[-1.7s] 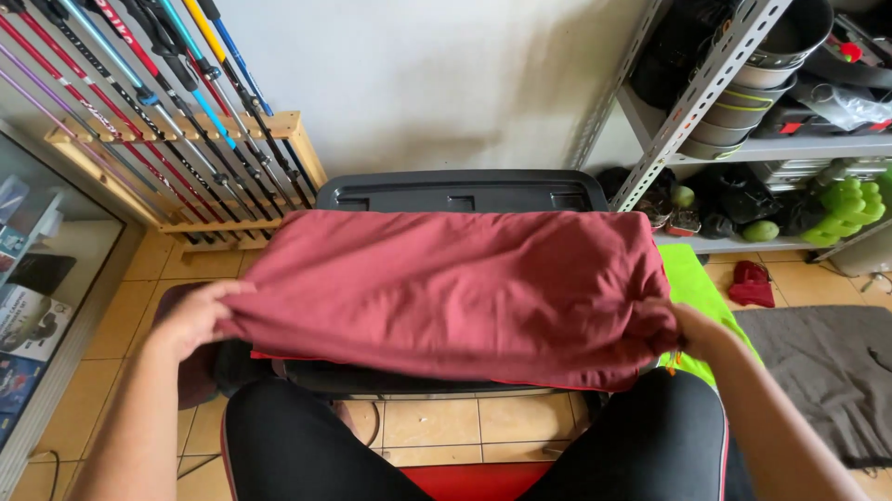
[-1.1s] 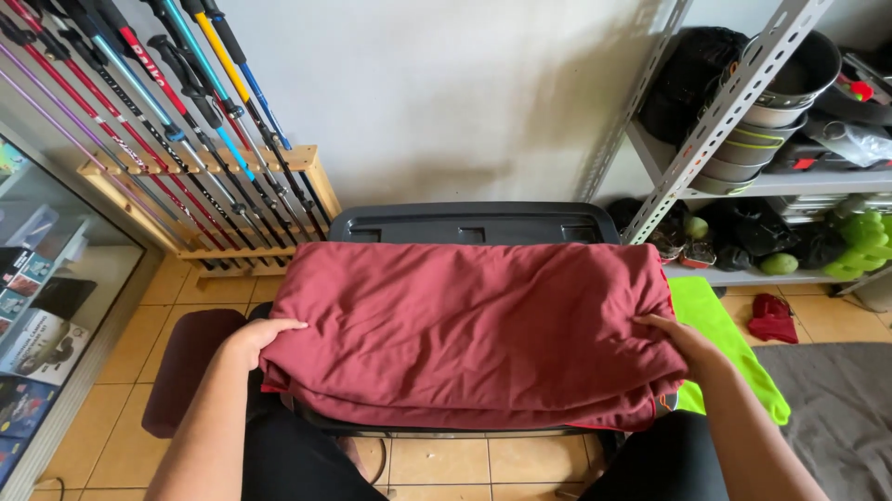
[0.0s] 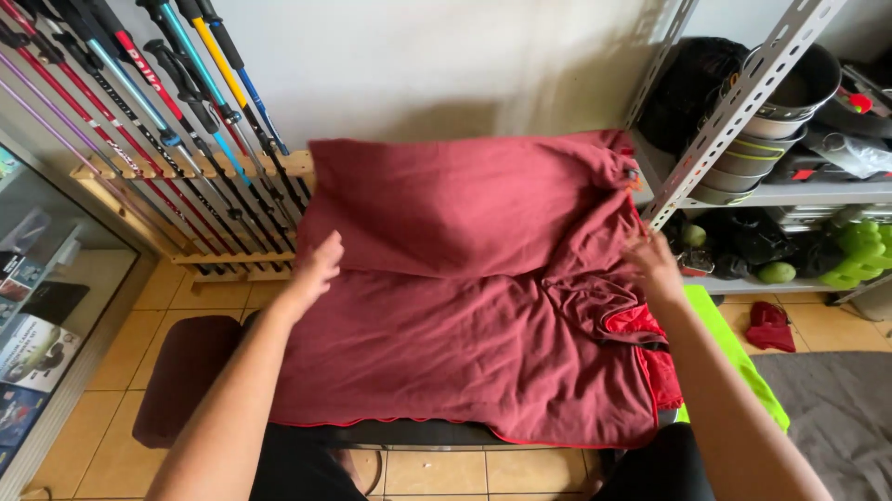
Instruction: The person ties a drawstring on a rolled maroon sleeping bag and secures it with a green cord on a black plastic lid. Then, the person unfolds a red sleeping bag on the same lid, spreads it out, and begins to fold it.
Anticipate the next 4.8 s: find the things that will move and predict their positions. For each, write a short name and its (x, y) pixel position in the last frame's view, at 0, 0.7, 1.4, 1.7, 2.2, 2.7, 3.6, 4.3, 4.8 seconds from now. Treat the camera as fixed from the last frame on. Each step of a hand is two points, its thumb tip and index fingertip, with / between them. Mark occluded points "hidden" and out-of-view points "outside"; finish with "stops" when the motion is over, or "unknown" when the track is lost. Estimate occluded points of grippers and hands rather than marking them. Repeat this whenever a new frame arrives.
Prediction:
red and maroon sleeping bag: (471, 289) (457, 311) (458, 318) (461, 316) (464, 309) (461, 310) (453, 313) (444, 313) (460, 313)
left hand: (330, 234)/(336, 234) (366, 354)/(354, 316) (409, 393)/(406, 338) (405, 410)/(423, 371) (378, 376)/(407, 355) (297, 374)/(318, 346) (576, 343)/(583, 314) (591, 296)/(601, 284) (602, 317)/(616, 287)
right hand: (633, 250)/(644, 224) (618, 334)/(621, 313) (643, 331)/(684, 322) (634, 351)/(648, 328) (612, 355)/(633, 336) (677, 336)/(700, 347) (607, 335)/(632, 318) (672, 316)/(685, 311) (679, 320)/(675, 314)

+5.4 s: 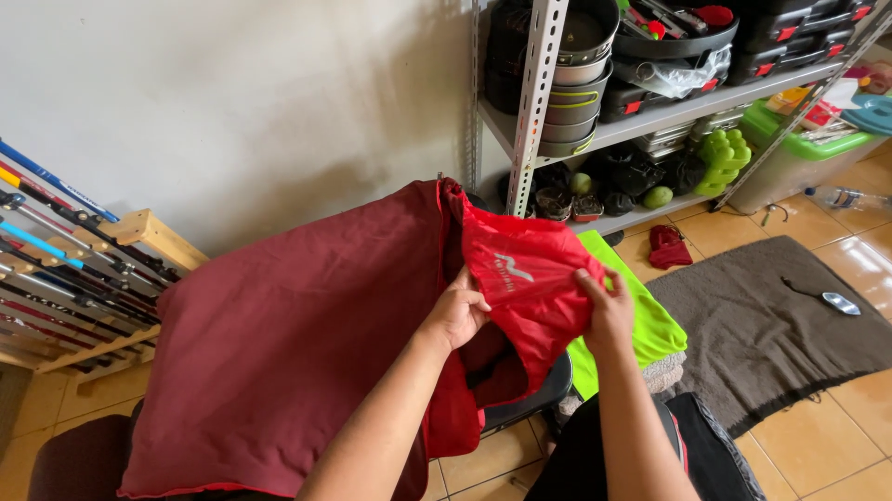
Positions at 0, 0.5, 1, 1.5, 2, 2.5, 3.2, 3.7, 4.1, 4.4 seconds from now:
red and maroon sleeping bag: (334, 345) (341, 342) (351, 343) (355, 347) (367, 342) (363, 346) (346, 345) (323, 368) (329, 354) (324, 354)
left hand: (487, 309)/(485, 256) (434, 354)/(430, 320) outside/(346, 410) (412, 468)/(414, 432) (423, 347)/(424, 319) (288, 385)/(266, 360) (250, 455)/(252, 438) (176, 461)/(190, 424) (167, 471)/(149, 453) (177, 485)/(148, 422)
right hand: (577, 271)/(592, 264) (531, 317)/(577, 283) (523, 297)/(541, 276) (456, 366)/(447, 325) (496, 371)/(484, 343) (488, 367)/(484, 327) (497, 314)/(501, 312) (244, 401)/(244, 388) (282, 419)/(277, 403) (421, 443)/(407, 402)

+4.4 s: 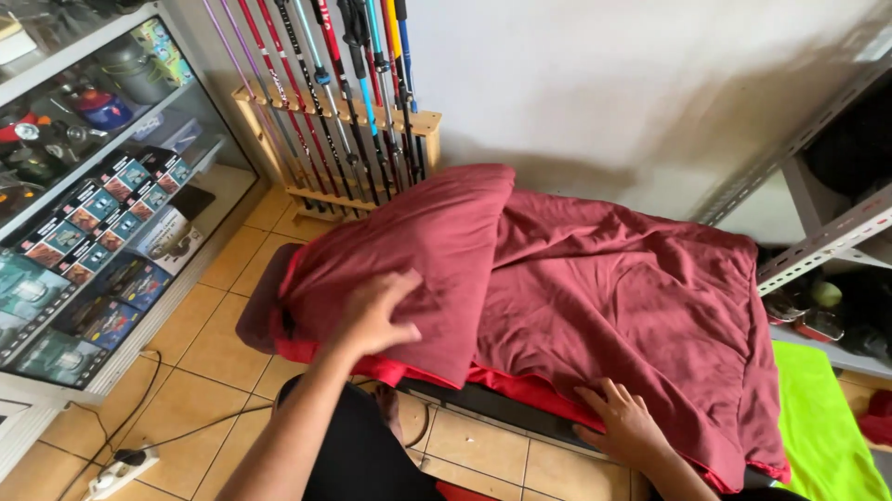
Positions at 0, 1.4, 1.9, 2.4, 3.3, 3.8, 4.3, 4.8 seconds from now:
red and maroon sleeping bag: (551, 306) (550, 299) (558, 306) (588, 173) (553, 319) (564, 318) (566, 324) (578, 319)
left hand: (415, 334)/(419, 277) (453, 375)/(469, 325) (343, 329)/(356, 330) (303, 172)/(327, 159) (381, 379)/(390, 356) (388, 301)/(383, 295) (370, 344)/(380, 333) (418, 192)/(419, 188)
right hand: (575, 430)/(576, 389) (831, 406)/(838, 390) (806, 475)/(809, 434) (839, 375)/(883, 295) (757, 466)/(764, 412) (793, 433)/(777, 417) (788, 468)/(755, 432) (815, 323)/(816, 317)

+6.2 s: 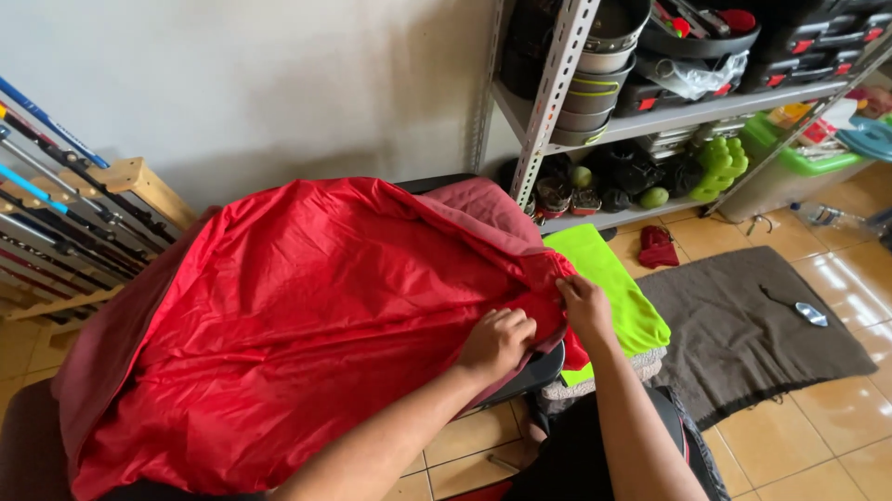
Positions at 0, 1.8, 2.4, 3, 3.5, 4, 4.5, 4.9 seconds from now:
red and maroon sleeping bag: (314, 334) (338, 320) (355, 329) (350, 334) (320, 334) (353, 331) (357, 326) (355, 318)
left hand: (528, 336)/(525, 339) (289, 459)/(305, 448) (174, 366)/(167, 369) (132, 396)/(118, 387) outside (223, 374)/(201, 321) (205, 332)/(203, 328) (277, 345)/(272, 319)
right hand: (557, 281)/(554, 285) (451, 248)/(454, 209) (566, 311)/(553, 294) (475, 355)/(444, 336) (513, 378)/(509, 377) (468, 322)/(474, 285) (483, 288)/(482, 259) (468, 247)/(479, 232)

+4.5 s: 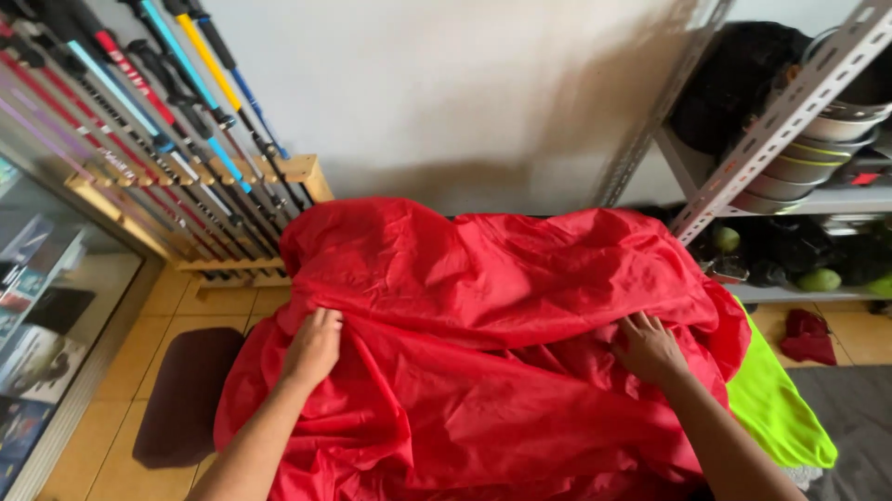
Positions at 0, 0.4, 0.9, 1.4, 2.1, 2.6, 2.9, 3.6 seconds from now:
red and maroon sleeping bag: (477, 355) (480, 347) (479, 348) (481, 349) (499, 383) (503, 335) (498, 287) (504, 278)
left hand: (340, 327)/(338, 321) (405, 357)/(404, 330) (369, 337)/(350, 296) (341, 340)/(351, 311) (297, 443)/(291, 384) (271, 223)/(263, 176) (381, 307)/(370, 270) (269, 258)/(279, 251)
right hand: (614, 346)/(616, 315) (607, 300)/(620, 285) (605, 350)/(605, 320) (644, 343)/(636, 319) (719, 403)/(694, 378) (733, 253)/(744, 243) (584, 316)/(597, 269) (771, 344)/(774, 314)

